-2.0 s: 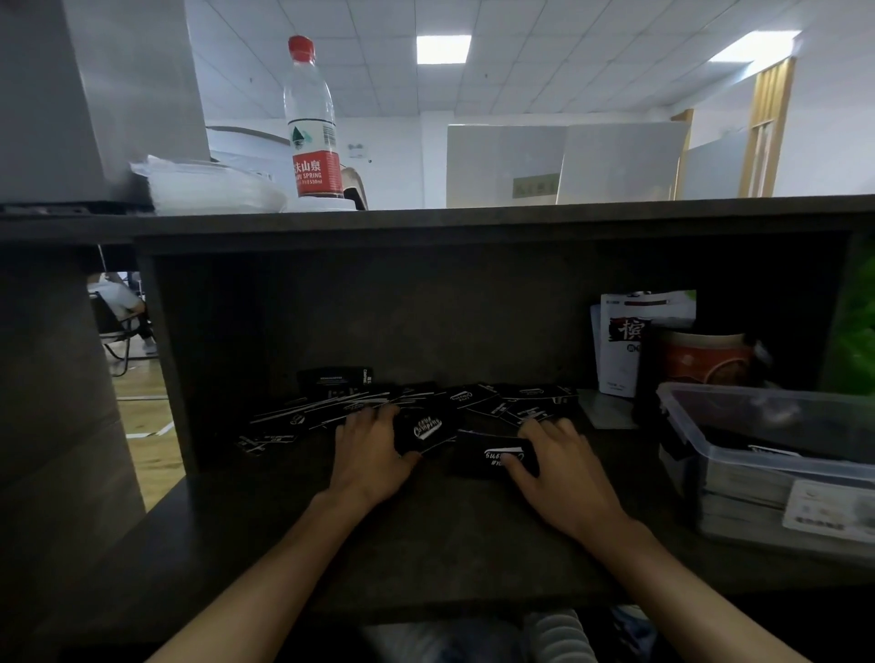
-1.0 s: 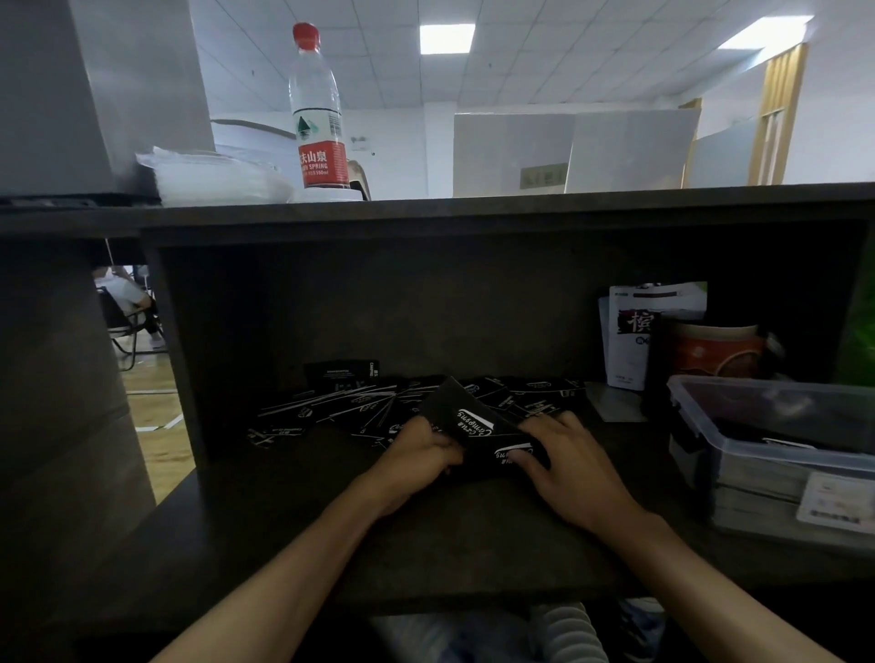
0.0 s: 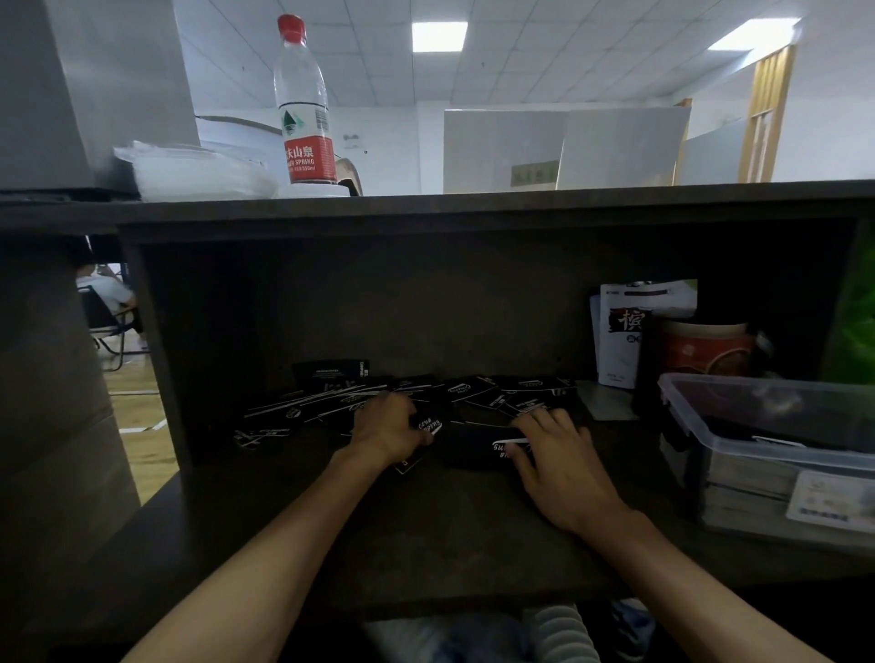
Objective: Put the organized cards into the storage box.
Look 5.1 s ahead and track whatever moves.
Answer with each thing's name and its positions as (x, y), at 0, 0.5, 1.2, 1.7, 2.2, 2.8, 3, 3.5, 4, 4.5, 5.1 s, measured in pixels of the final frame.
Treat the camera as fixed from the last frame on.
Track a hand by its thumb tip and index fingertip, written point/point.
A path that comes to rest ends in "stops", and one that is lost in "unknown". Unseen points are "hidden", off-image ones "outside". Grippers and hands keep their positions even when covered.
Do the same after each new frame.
black card with white logo: (421, 432) (458, 421) hidden hidden hidden hidden hidden hidden hidden hidden hidden
black card with white logo: hidden hidden hidden hidden hidden hidden (423, 424) (428, 434) (424, 394) (487, 429) hidden
left hand: (431, 433)/(416, 421) (440, 431)/(440, 394) (421, 441)/(416, 415) (435, 404)/(451, 408) (413, 400)/(432, 418) (428, 402)/(430, 397) (424, 430)/(413, 401) (437, 443)/(418, 412) (416, 398)/(389, 349) (425, 409)/(446, 409) (423, 435)/(412, 398)

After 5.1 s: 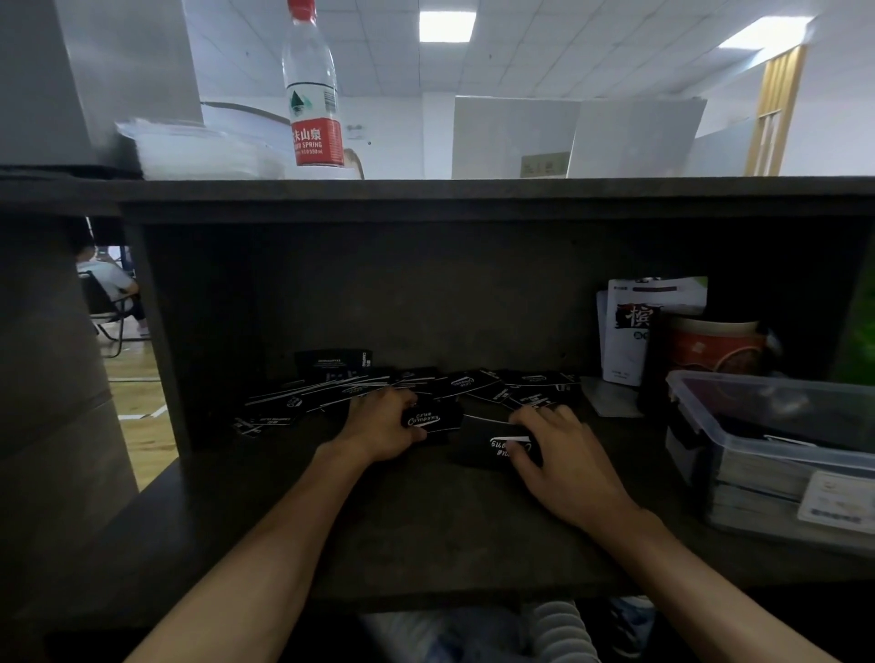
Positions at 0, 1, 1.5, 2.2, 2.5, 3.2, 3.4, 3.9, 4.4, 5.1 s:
stack of black cards: (498, 444) (499, 445) (500, 444) (498, 441) (501, 442) (497, 440) (497, 441) (498, 442) (509, 440) (539, 436)
black card with white logo: (425, 420) (427, 394) (494, 426) hidden hidden hidden hidden hidden hidden hidden
black card with white logo: hidden hidden hidden (418, 381) (467, 401) hidden hidden hidden hidden hidden
black card with white logo: hidden hidden hidden hidden hidden hidden (457, 382) (477, 415) hidden hidden
left hand: (426, 428)/(415, 390) (415, 385)/(403, 350) (456, 429)/(480, 433) (405, 379)/(396, 350) (456, 409)/(454, 377) (454, 391)/(450, 387) (434, 377)/(442, 379) (430, 410)/(449, 398) (483, 379)/(490, 374) (492, 382)/(503, 369)
right hand: (505, 440)/(504, 421) (506, 443)/(505, 422) (509, 445)/(519, 404) (506, 442)/(509, 414) (506, 444)/(513, 412) (506, 443)/(510, 421) (508, 441)/(512, 424) (506, 448)/(514, 421) (514, 438)/(523, 419) (555, 429)/(559, 410)

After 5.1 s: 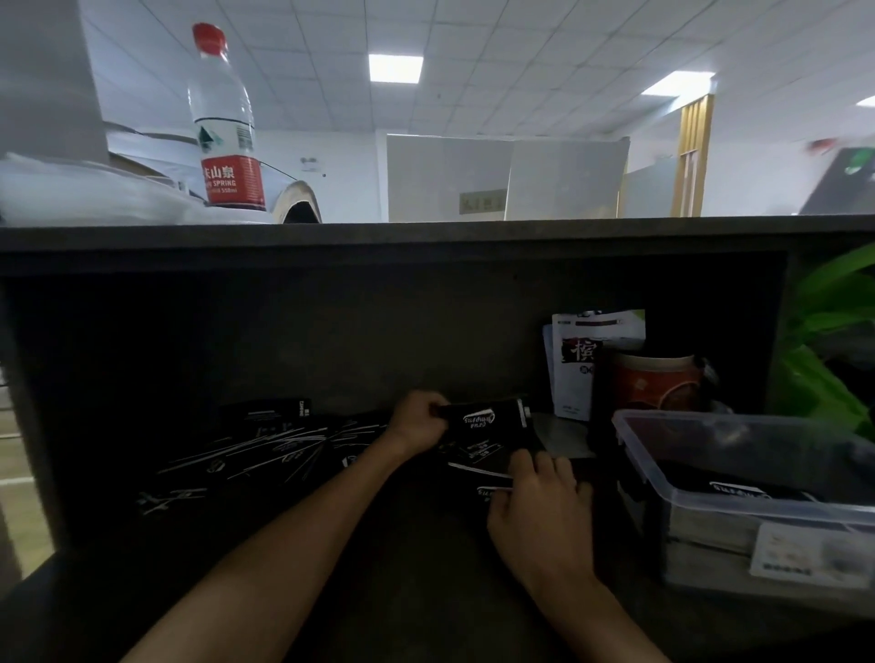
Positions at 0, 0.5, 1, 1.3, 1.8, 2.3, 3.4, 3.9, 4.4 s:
stack of black cards: (485, 492) (476, 499) (514, 497) (517, 496) (514, 494) (510, 496) (507, 501) stops
black card with white logo: (481, 421) (474, 475) hidden hidden hidden hidden hidden hidden hidden
black card with white logo: hidden hidden (509, 430) (509, 418) (513, 469) hidden hidden hidden hidden
black card with white logo: hidden hidden hidden hidden hidden hidden (434, 476) (442, 486) (434, 402)
left hand: (439, 427)/(450, 412) (438, 466)/(470, 478) (521, 425)/(491, 437) (515, 434)/(491, 424) (463, 463)/(495, 467) (459, 425)/(462, 428) (451, 488)/(450, 484) (443, 494)/(457, 441) (404, 375)/(409, 371)
right hand: (502, 483)/(506, 460) (490, 486)/(491, 460) (541, 483)/(535, 465) (540, 483)/(536, 462) (537, 485)/(541, 453) (533, 491)/(530, 450) (535, 491)/(531, 461) (524, 496)/(520, 471) (523, 493)/(520, 468)

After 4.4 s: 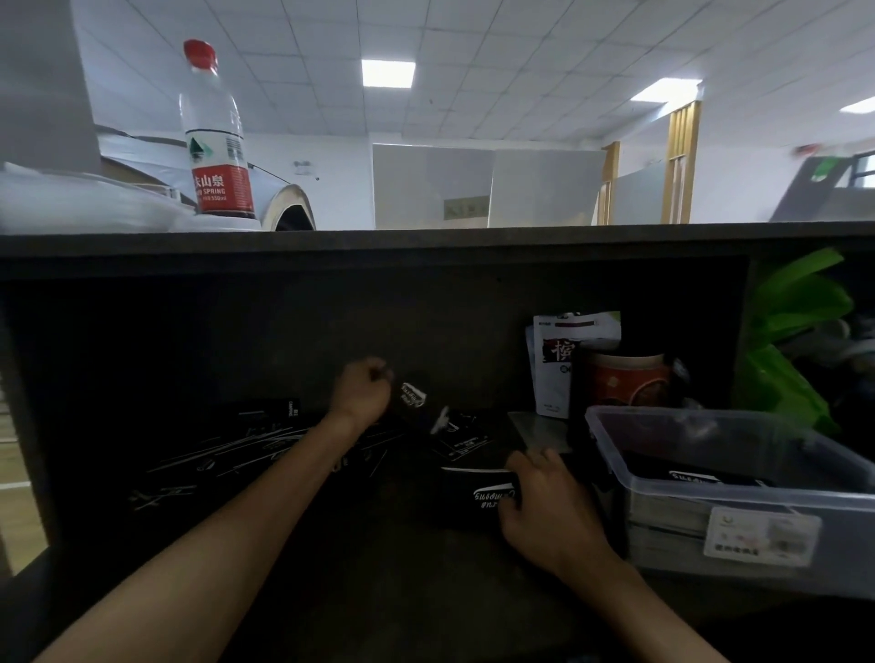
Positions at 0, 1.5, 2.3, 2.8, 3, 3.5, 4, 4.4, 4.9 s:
stack of black cards: (480, 495) (478, 493) (477, 496) (479, 495) (478, 495) (477, 495) (469, 496) (467, 498) (432, 512)
black card with white logo: hidden hidden hidden (450, 450) (449, 450) (428, 477) (457, 471) hidden hidden
black card with white logo: hidden hidden hidden hidden hidden hidden hidden (338, 471) (352, 489)
left hand: (389, 375)/(394, 371) (461, 465)/(452, 430) (451, 444)/(450, 424) (468, 457)/(447, 428) (467, 464)/(432, 441) (433, 474)/(417, 457) (413, 485)/(428, 491) (331, 495)/(326, 448) (356, 500)/(353, 474)
right hand: (500, 485)/(498, 462) (502, 488)/(494, 457) (499, 487)/(493, 461) (502, 490)/(493, 462) (503, 489)/(496, 466) (500, 489)/(495, 464) (498, 488)/(490, 454) (494, 489)/(487, 472) (461, 501)/(457, 488)

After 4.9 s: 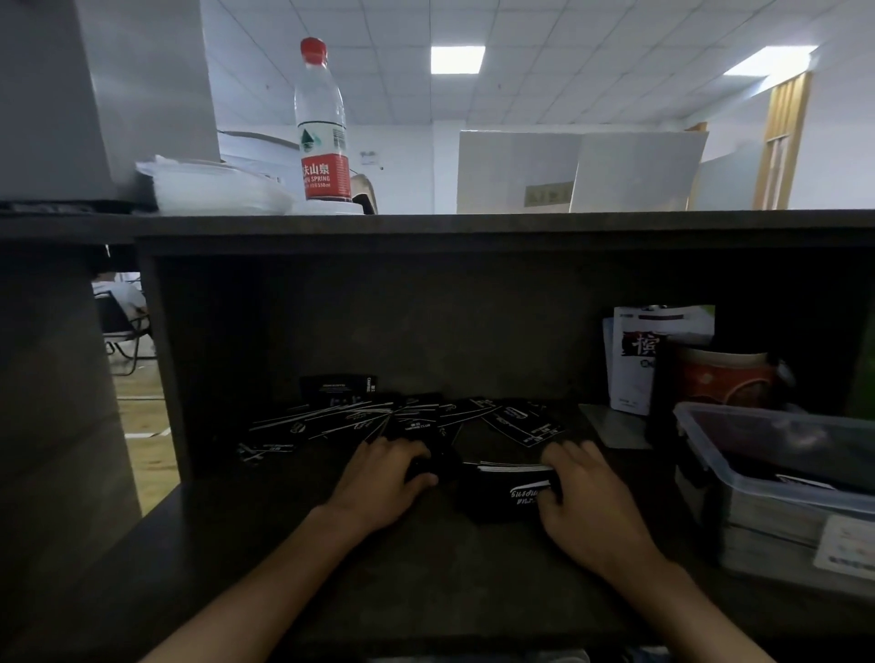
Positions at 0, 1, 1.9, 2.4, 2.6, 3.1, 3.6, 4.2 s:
stack of black cards: (511, 491) (512, 486) (516, 494) (495, 488) (490, 499) stops
black card with white logo: (431, 462) (511, 460) hidden hidden hidden hidden hidden hidden
black card with white logo: hidden (430, 451) (479, 452) hidden hidden hidden hidden hidden
black card with white logo: hidden hidden hidden hidden (368, 447) (399, 445) (415, 461) hidden
left hand: (436, 472)/(431, 449) (492, 432)/(509, 456) (445, 433)/(459, 429) (376, 443)/(359, 435) (380, 465)/(359, 472) (363, 451)/(352, 431) (363, 445)/(370, 446) (390, 479)/(357, 464)
right hand: (540, 484)/(538, 470) (529, 486)/(526, 445) (535, 488)/(532, 456) (516, 484)/(510, 461) (514, 491)/(509, 472) (513, 493)/(508, 474) (513, 495)/(508, 476) (508, 501)/(495, 475)

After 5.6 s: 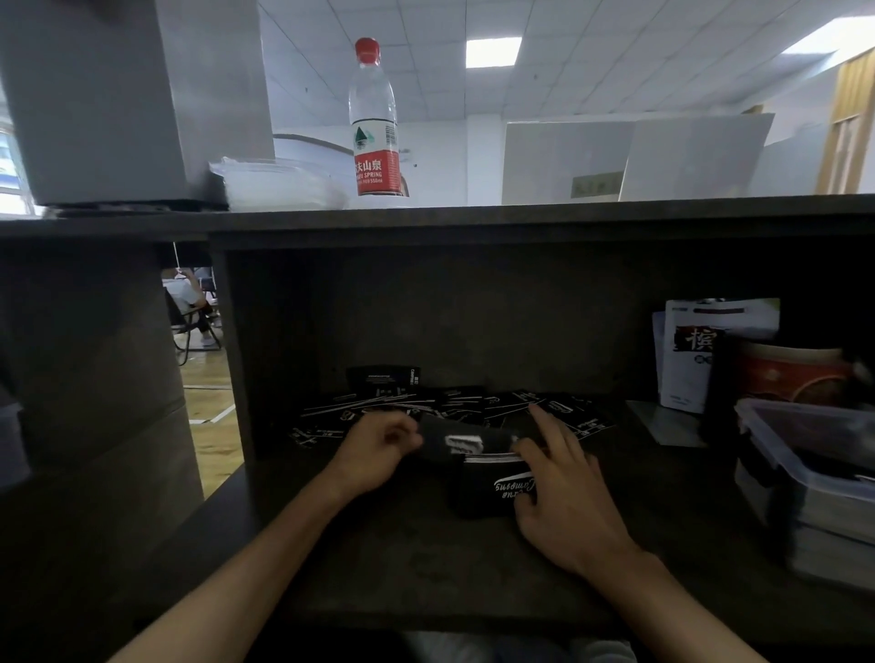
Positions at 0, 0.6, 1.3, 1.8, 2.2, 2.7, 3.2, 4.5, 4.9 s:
black card with white logo: hidden (399, 428) (487, 456) hidden hidden hidden hidden hidden hidden
black card with white logo: hidden hidden hidden (398, 419) (377, 438) (491, 461) hidden hidden hidden
black card with white logo: hidden hidden hidden hidden hidden hidden (393, 442) (438, 466) (497, 453)
left hand: (420, 439)/(427, 440) (395, 430)/(361, 440) (436, 478)/(459, 468) (395, 437)/(377, 437) (344, 416)/(341, 440) (458, 449)/(465, 477) (410, 456)/(371, 439) (420, 443)/(446, 439) (485, 433)/(497, 436)
right hand: (511, 491)/(502, 440) (517, 488)/(502, 443) (520, 480)/(510, 440) (524, 482)/(511, 447) (524, 483)/(510, 449) (523, 490)/(517, 458) (518, 485)/(508, 441) (514, 491)/(517, 407) (507, 479)/(500, 437)

